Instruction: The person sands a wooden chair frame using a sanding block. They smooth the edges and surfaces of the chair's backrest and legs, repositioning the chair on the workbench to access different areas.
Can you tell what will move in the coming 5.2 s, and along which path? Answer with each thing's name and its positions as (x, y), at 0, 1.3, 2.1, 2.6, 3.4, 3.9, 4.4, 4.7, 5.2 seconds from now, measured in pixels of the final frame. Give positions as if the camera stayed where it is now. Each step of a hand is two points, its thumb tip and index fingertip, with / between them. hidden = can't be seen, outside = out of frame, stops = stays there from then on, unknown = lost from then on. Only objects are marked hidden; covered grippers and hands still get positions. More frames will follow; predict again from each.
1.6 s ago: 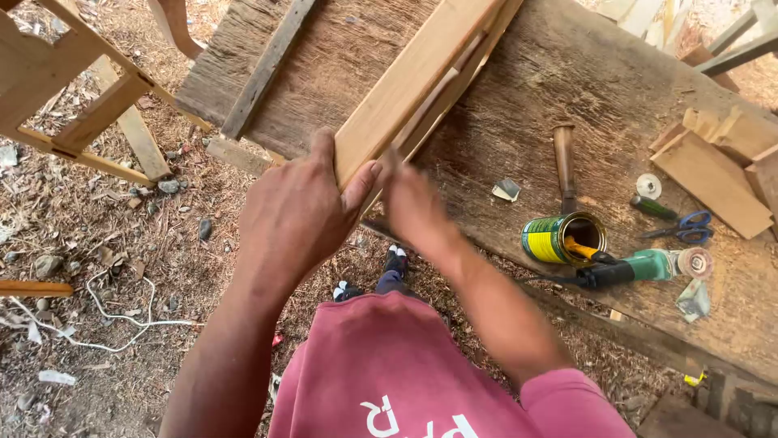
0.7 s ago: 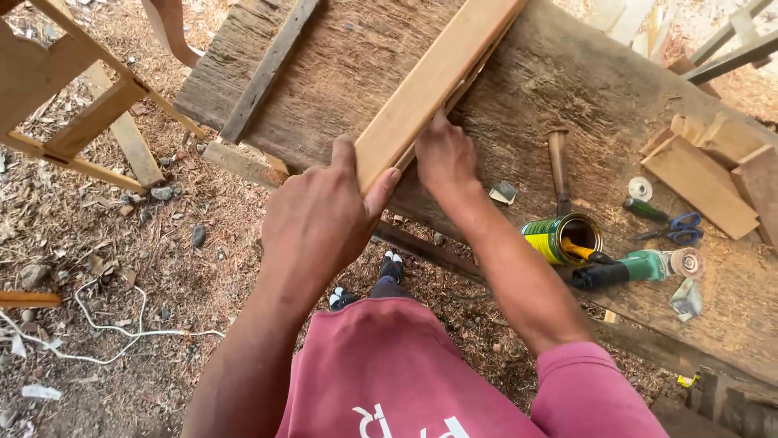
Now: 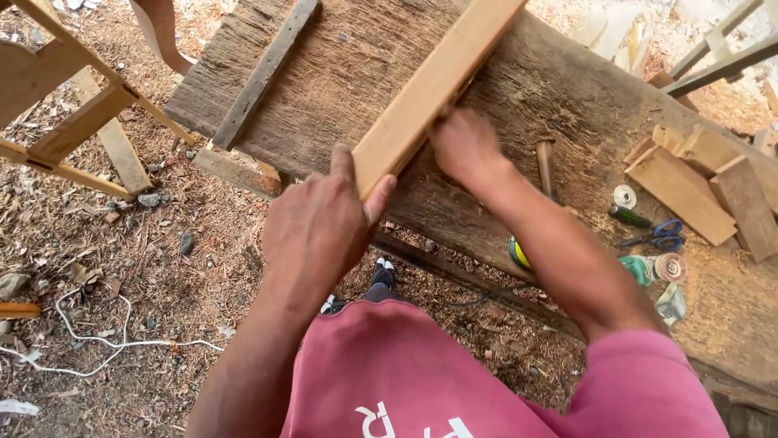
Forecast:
wooden chair back frame: (452, 67) (497, 35) (504, 48) (493, 25) (486, 15) (495, 17) (488, 25) (485, 22) (490, 19)
narrow dark sanding block: hidden hidden hidden (406, 178) (413, 162) (427, 140) (459, 83) (437, 114) (435, 107)
left hand: (391, 178)/(341, 151) (413, 175)/(365, 154) (422, 177)/(374, 155) (408, 168)/(355, 159) (396, 167)/(343, 130) (396, 169)/(342, 130) (384, 160)/(339, 141) (383, 154)/(338, 136) (391, 155)/(346, 138)
right hand: (448, 135)/(444, 139) (452, 164)/(398, 167) (474, 163)/(406, 173) (426, 201)/(388, 172) (425, 189)/(401, 154) (428, 165)/(418, 126) (450, 136)/(453, 75) (446, 172)/(439, 107) (431, 126)/(416, 95)

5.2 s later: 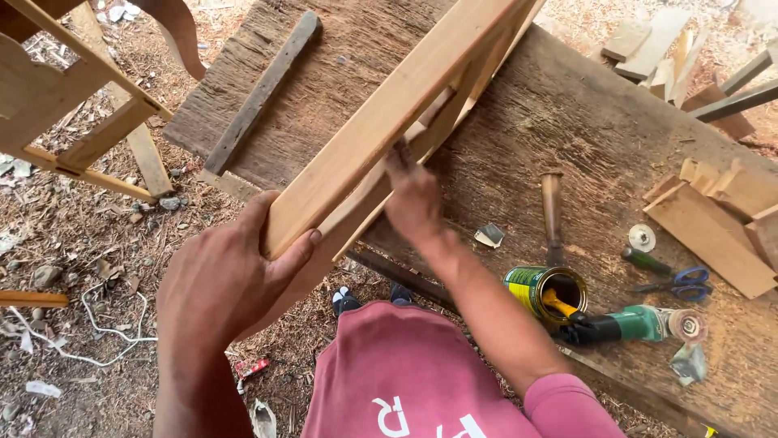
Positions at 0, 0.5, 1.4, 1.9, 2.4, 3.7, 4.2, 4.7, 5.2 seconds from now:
wooden chair back frame: (432, 88) (425, 87) (435, 66) (440, 65) (445, 60) (459, 75) (451, 60) (462, 58) (469, 73)
narrow dark sanding block: (402, 156) (364, 185) (419, 128) (413, 104) (421, 115) (417, 126) (416, 101) (426, 110) (442, 125)
left hand: (313, 232)/(278, 206) (297, 218)/(262, 197) (408, 86)/(351, 80) (405, 82)/(347, 84) (403, 72)/(344, 77) (424, 94)/(366, 104) (410, 85)/(350, 96) (416, 86)/(362, 101) (402, 92)/(382, 114)
right hand: (399, 175)/(380, 144) (368, 209)/(356, 176) (411, 149)/(409, 106) (417, 132)/(394, 91) (437, 161)/(410, 110) (409, 127)/(404, 102) (438, 115)/(389, 94) (460, 147)/(412, 105) (484, 168)/(434, 120)

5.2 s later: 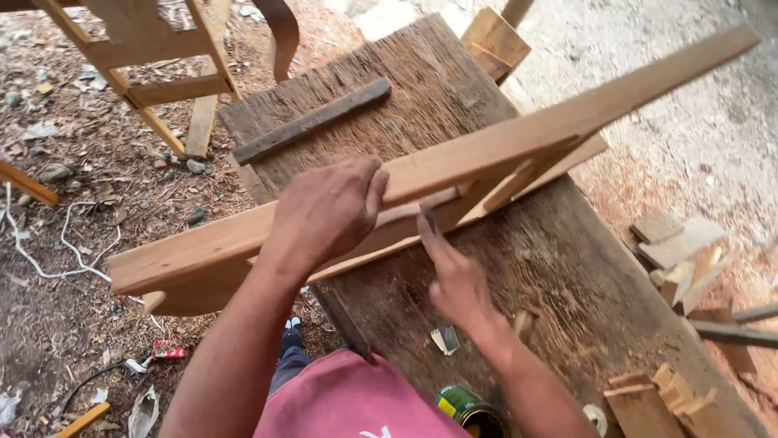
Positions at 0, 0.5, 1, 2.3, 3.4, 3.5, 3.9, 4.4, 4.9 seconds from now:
wooden chair back frame: (456, 192) (460, 214) (443, 223) (462, 217) (429, 209) (429, 205) (414, 192) (417, 196) (449, 194)
narrow dark sanding block: (429, 221) (426, 231) (401, 208) (373, 247) (332, 197) (324, 166) (305, 156) (324, 189) (359, 165)
left hand: (390, 180)/(372, 188) (347, 269)/(289, 258) (355, 262)/(294, 247) (330, 272)/(292, 246) (284, 221)/(280, 201) (277, 218)/(279, 195) (264, 195)/(273, 177) (277, 200)/(272, 185) (284, 223)/(258, 209)
right hand: (450, 276)/(423, 214) (439, 296)/(423, 235) (420, 253)/(390, 213) (386, 283)/(357, 247) (345, 225)/(306, 191) (336, 211)/(303, 168) (325, 212)/(283, 148) (347, 246)/(301, 184) (378, 201)/(345, 156)

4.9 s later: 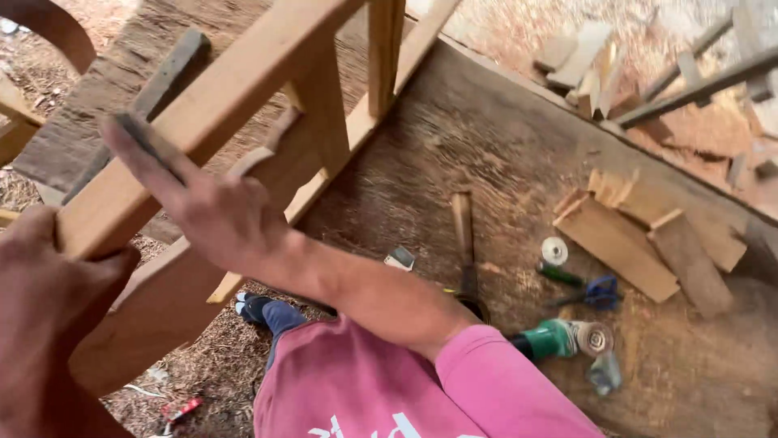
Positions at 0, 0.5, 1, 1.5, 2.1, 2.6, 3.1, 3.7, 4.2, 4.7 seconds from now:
wooden chair back frame: (298, 122) (305, 128) (300, 119) (300, 114) (299, 105) (295, 103) (296, 108) (298, 110) (306, 101) (288, 116)
narrow dark sanding block: (146, 144) (173, 144) (174, 112) (216, 131) (191, 76) (225, 110) (249, 120) (202, 100) (215, 81) (215, 184)
left hand: (121, 252)/(77, 254) (144, 249)/(97, 230) (136, 247)/(92, 226) (131, 238)/(91, 240) (123, 247)/(85, 230) (118, 251)/(84, 234) (106, 253)/(84, 234) (105, 270)/(94, 260) (126, 267)/(92, 256) (108, 256)/(82, 244)
right hand: (208, 171)/(111, 142) (187, 169)/(137, 134) (197, 144)/(130, 93) (271, 164)/(191, 121) (238, 133)/(144, 67) (267, 151)/(184, 106) (284, 157)/(213, 119) (264, 154)/(166, 91) (273, 144)/(178, 67) (282, 221)/(173, 185)

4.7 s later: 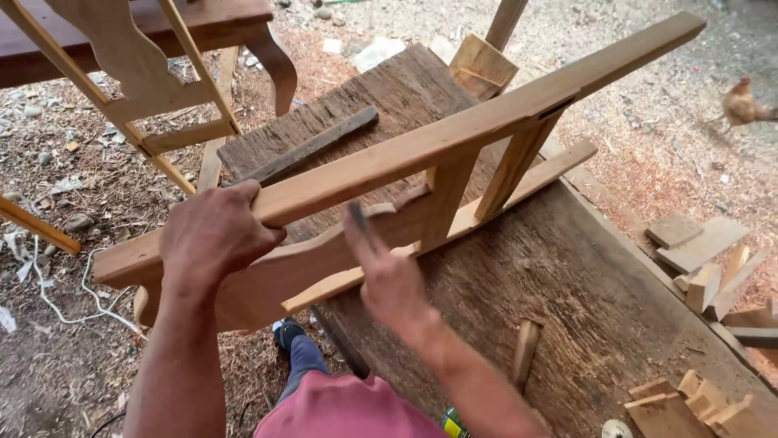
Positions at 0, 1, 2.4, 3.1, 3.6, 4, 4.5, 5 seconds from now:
wooden chair back frame: (432, 197) (430, 200) (254, 283) (226, 299) (246, 287) (272, 278) (266, 269) (244, 265)
narrow dark sanding block: (359, 223) (390, 200) (108, 356) (81, 341) (84, 332) (76, 318) (118, 346) (111, 303)
left hand: (268, 240)/(256, 224) (267, 253)/(256, 231) (147, 343)/(131, 306) (125, 354)/(118, 310) (119, 366)/(100, 308) (120, 356)/(109, 292) (127, 346)/(117, 292) (118, 344)/(100, 285)
right hand: (386, 271)/(337, 212) (387, 237)/(374, 186) (139, 422)/(61, 361) (119, 371)/(23, 339) (121, 360)/(34, 336) (120, 356)/(20, 325) (131, 366)/(72, 338) (124, 331)/(67, 296)

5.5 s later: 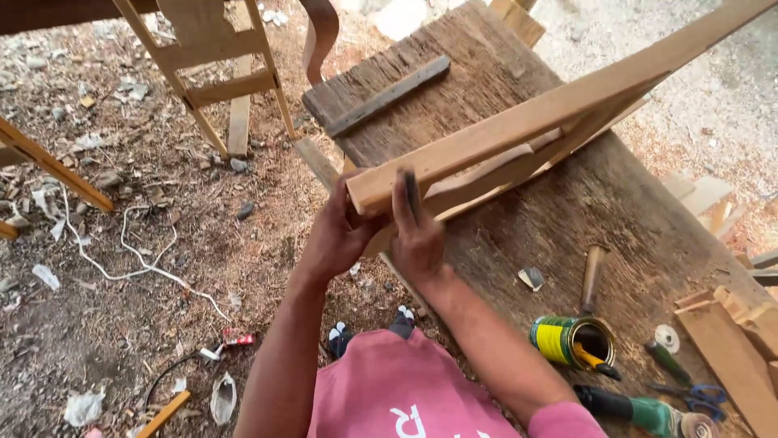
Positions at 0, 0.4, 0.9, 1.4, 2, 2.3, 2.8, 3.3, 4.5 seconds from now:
wooden chair back frame: (553, 131) (557, 133) (553, 127) (556, 123) (574, 113) (575, 127) (564, 122) (480, 93) (482, 93)
narrow dark sanding block: (411, 192) (414, 158) (422, 178) (423, 164) (482, 213) (452, 215) (506, 219) (378, 173) (371, 169)
left hand: (391, 218)/(372, 168) (390, 216)/(368, 165) (383, 208)/(361, 158) (388, 186)/(352, 137) (398, 211)/(370, 172) (405, 235)/(382, 195) (415, 222)/(398, 195) (380, 209)/(399, 152) (386, 205)/(409, 161)
right hand: (404, 213)/(391, 179) (414, 191)/(400, 152) (417, 202)/(406, 166) (424, 183)/(407, 152) (482, 235)/(488, 192) (462, 246)/(444, 206) (551, 275)/(504, 202) (395, 236)/(367, 168) (370, 249)/(357, 152)

